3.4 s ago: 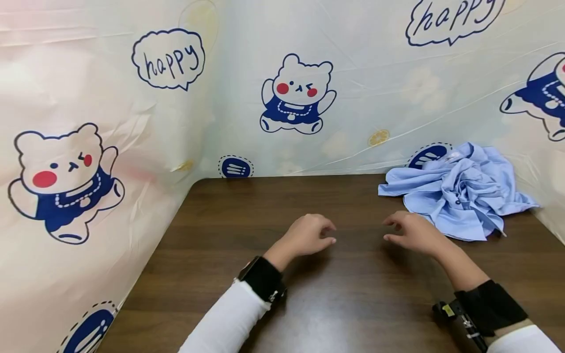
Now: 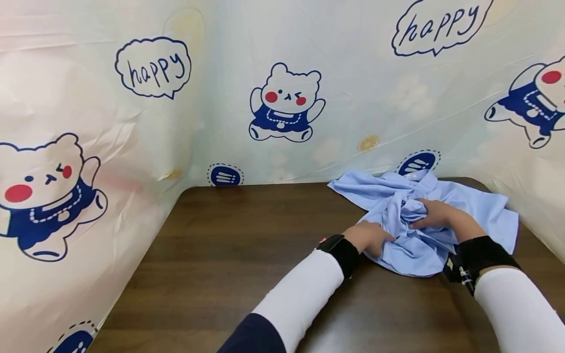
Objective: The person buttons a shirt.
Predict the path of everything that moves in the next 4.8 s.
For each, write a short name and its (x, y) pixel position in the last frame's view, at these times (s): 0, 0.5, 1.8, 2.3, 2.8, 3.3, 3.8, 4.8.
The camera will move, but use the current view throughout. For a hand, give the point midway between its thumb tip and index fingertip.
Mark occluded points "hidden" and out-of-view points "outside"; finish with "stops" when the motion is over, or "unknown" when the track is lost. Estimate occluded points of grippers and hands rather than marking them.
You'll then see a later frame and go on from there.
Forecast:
light blue short-sleeved shirt: (418, 217) (401, 225) (334, 235) (310, 234) (297, 228) (294, 230) (296, 230) (305, 241)
left hand: (380, 247) (363, 266) (312, 283) (287, 283) (278, 272) (257, 250) (240, 233) (214, 222)
right hand: (404, 215) (383, 227) (321, 237) (295, 237) (285, 230) (295, 215) (343, 216) (371, 207)

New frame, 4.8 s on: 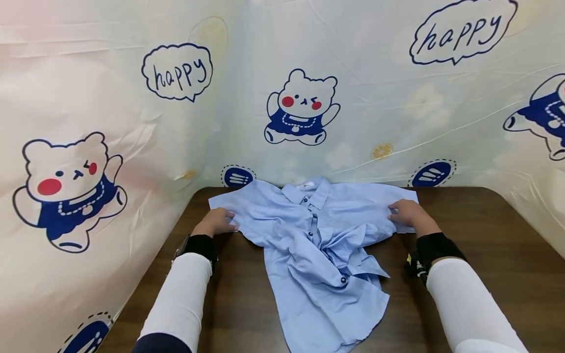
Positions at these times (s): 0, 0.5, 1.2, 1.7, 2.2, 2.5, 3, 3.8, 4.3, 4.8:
light blue short-sleeved shirt: (316, 245) (316, 245) (317, 247) (317, 250) (316, 245) (317, 246) (319, 247) (320, 249) (325, 254) (327, 266)
left hand: (227, 223) (223, 219) (238, 228) (277, 281) (267, 260) (264, 260) (263, 263) (269, 277) (267, 279) (259, 282)
right hand: (383, 213) (383, 209) (370, 206) (340, 261) (366, 266) (388, 276) (388, 258) (367, 267) (383, 284) (378, 284)

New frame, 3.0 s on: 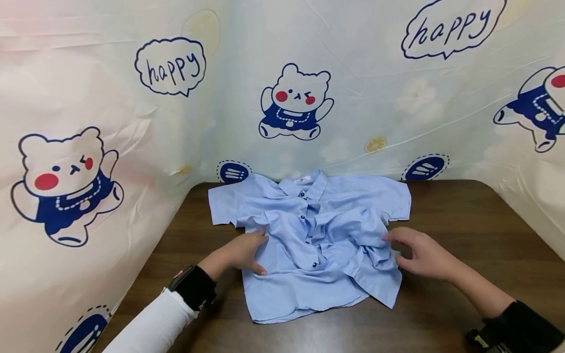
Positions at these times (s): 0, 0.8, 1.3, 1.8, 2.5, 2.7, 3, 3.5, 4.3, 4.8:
light blue short-sleeved shirt: (313, 240) (314, 243) (318, 247) (320, 258) (319, 258) (320, 259) (321, 257) (319, 250) (315, 215) (319, 241)
left hand: (258, 257) (263, 270) (262, 271) (254, 275) (261, 248) (260, 250) (256, 246) (251, 226) (239, 210) (238, 288)
right hand: (379, 250) (360, 260) (374, 276) (369, 275) (356, 242) (357, 241) (360, 240) (366, 226) (388, 206) (391, 292)

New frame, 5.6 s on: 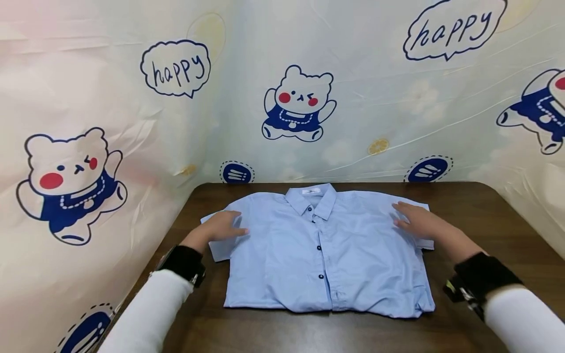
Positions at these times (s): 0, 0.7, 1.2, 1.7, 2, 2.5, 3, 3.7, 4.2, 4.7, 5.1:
left hand: (238, 225) (244, 226) (242, 228) (251, 221) (285, 206) (303, 203) (303, 203) (292, 208) (298, 206) (307, 201) (307, 202)

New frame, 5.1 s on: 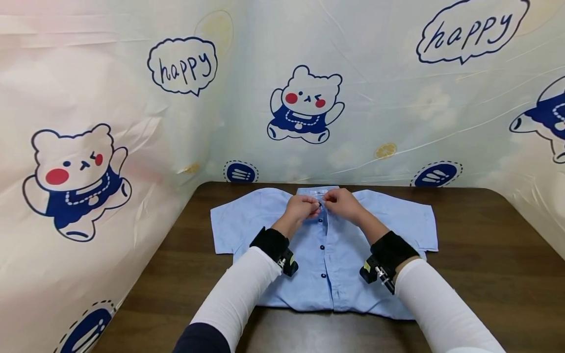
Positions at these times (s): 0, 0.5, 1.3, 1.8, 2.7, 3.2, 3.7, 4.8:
left hand: (312, 204) (310, 203) (310, 207) (309, 209) (311, 201) (308, 202) (306, 228) (308, 225)
right hand: (316, 204) (314, 205) (312, 209) (313, 209) (315, 205) (320, 203) (315, 236) (321, 227)

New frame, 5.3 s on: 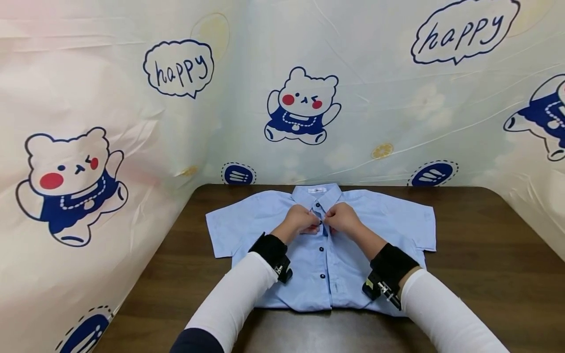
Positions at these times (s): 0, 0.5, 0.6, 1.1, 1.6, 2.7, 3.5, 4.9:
left hand: (310, 224) (312, 224) (312, 224) (310, 222) (310, 223) (311, 221) (310, 247) (314, 246)
right hand: (317, 223) (316, 223) (316, 223) (315, 227) (315, 226) (316, 222) (320, 253) (319, 245)

